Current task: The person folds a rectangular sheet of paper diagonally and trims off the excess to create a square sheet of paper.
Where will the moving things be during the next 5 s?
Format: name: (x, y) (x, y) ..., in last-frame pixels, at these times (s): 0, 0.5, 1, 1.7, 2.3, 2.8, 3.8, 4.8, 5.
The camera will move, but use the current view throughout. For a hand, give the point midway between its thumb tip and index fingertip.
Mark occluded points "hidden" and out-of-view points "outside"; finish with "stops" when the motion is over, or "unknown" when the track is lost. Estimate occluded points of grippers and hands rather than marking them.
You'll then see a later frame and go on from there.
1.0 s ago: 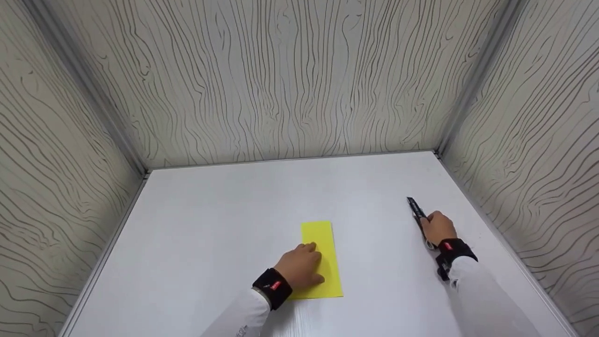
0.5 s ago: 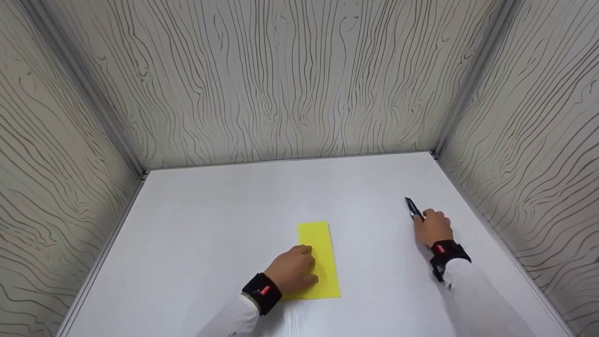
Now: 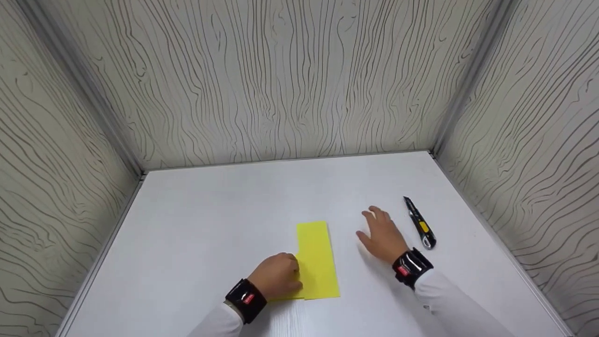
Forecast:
large yellow paper sheet: (297, 266) (297, 261) (301, 255) (316, 253) (319, 250) (319, 247) (312, 243) (320, 231) (317, 233)
narrow yellow paper strip: (317, 258) (317, 256) (321, 249) (355, 239) (372, 234) stops
left hand: (303, 290) (304, 297) (311, 285) (306, 289) (316, 278) (317, 273) (300, 247) (314, 248) (318, 245)
right hand: (368, 230) (319, 278) (320, 276) (353, 264) (367, 253) (346, 252) (337, 248) (341, 238) (338, 240)

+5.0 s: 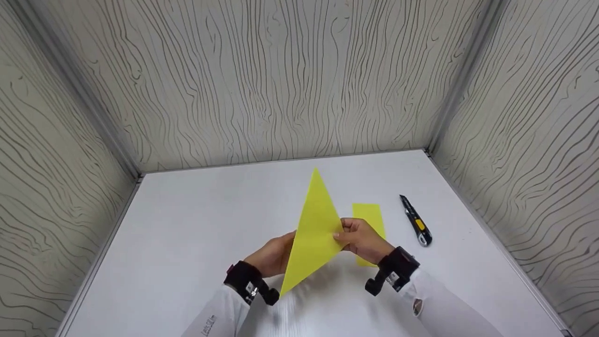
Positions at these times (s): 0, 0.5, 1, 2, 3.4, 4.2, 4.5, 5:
large yellow paper sheet: (314, 232) (309, 230) (306, 245) (305, 250) stops
left hand: (315, 244) (291, 238) (280, 247) (290, 252) (306, 270) (285, 299) (279, 305) (293, 274)
right hand: (335, 238) (345, 239) (350, 263) (339, 264) (320, 254) (331, 235) (331, 234) (353, 225)

